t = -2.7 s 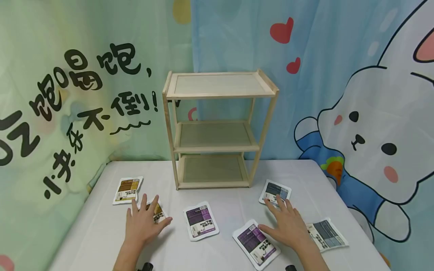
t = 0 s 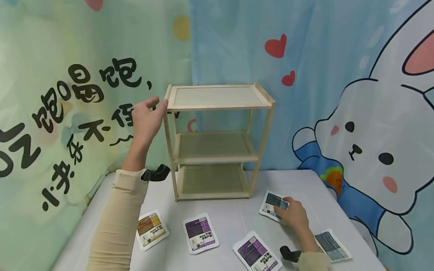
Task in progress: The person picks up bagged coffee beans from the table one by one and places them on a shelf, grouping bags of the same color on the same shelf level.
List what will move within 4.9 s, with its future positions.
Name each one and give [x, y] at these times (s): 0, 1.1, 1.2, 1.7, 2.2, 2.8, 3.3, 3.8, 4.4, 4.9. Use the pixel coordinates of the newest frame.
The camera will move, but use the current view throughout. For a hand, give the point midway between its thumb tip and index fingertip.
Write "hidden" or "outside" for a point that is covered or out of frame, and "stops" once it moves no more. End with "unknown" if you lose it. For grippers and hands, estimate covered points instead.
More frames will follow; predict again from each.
white coffee bag with gray-blue label: [275, 206] [274, 204] [274, 204] [277, 194] [283, 176] [275, 150] [239, 106] [209, 81] [190, 84] [188, 90]
right hand: [290, 199] [287, 196] [286, 196] [289, 186] [293, 169] [286, 142] [250, 102] [224, 78] [207, 81] [206, 86]

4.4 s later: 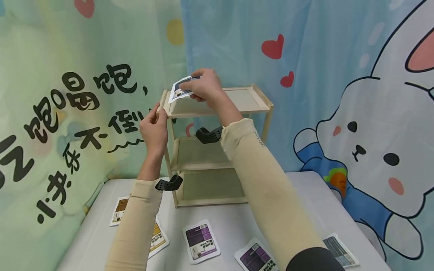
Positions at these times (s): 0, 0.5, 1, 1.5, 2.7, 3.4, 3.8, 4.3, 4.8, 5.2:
white coffee bag with gray-blue label: [184, 88] [183, 95] [183, 100] [187, 101] stops
white coffee bag with gray-blue label: [337, 251] [337, 251] [337, 251] [337, 251] [337, 251] [337, 251] [337, 251] [337, 251] [327, 251] [321, 244]
right hand: [203, 84] [202, 89] [203, 95] [210, 97] [261, 120] [301, 175] [329, 217] [349, 254] [338, 250] [331, 236]

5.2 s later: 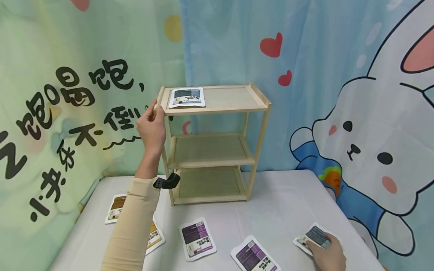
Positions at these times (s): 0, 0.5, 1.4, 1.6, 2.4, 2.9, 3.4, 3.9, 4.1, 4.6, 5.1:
white coffee bag with gray-blue label: [315, 241] [296, 219] [279, 169] [274, 156] [256, 86] [241, 74] [233, 82] [229, 89] [229, 92] stops
right hand: [325, 233] [307, 211] [288, 162] [282, 151] [265, 88] [252, 77] [245, 83] [242, 89] [241, 90] [240, 93] [248, 92]

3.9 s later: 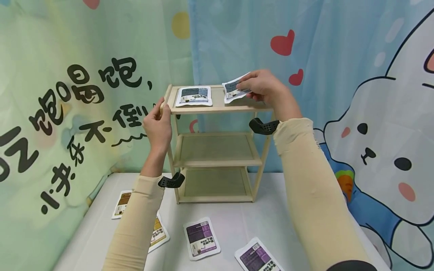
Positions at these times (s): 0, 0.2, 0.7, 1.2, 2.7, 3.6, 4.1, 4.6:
white coffee bag with purple label: [259, 259] [259, 259] [259, 259] [259, 259] [259, 259] [259, 259] [254, 264] [246, 244]
right hand: [250, 89] [249, 90] [249, 92] [256, 92] [256, 188] [268, 237] [262, 241] [265, 225]

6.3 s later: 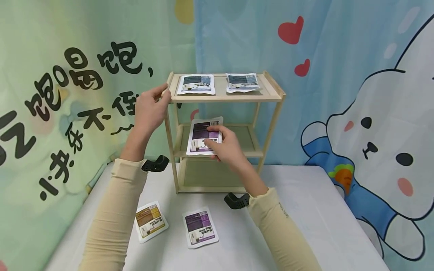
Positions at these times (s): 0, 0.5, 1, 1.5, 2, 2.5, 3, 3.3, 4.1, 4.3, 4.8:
white coffee bag with purple label: [205, 136] [195, 128] [195, 132] [194, 135] [195, 137] stops
right hand: [221, 134] [211, 125] [211, 130] [210, 132] [212, 134] [220, 137] [228, 151] [231, 172] [228, 208] [226, 212] [218, 216]

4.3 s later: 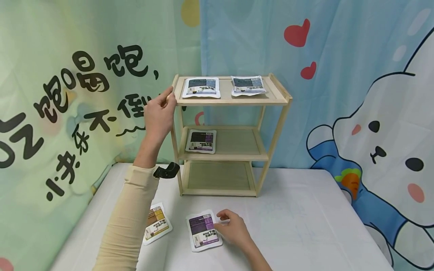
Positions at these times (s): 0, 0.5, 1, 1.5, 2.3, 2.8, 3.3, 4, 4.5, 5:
white coffee bag with purple label: [204, 230] [204, 231] [201, 229] [202, 223] [218, 198] [229, 181] [237, 164] [240, 144] [240, 140] [240, 138]
right hand: [230, 215] [222, 219] [219, 218] [221, 212] [237, 189] [247, 174] [256, 159] [257, 141] [257, 136] [257, 132]

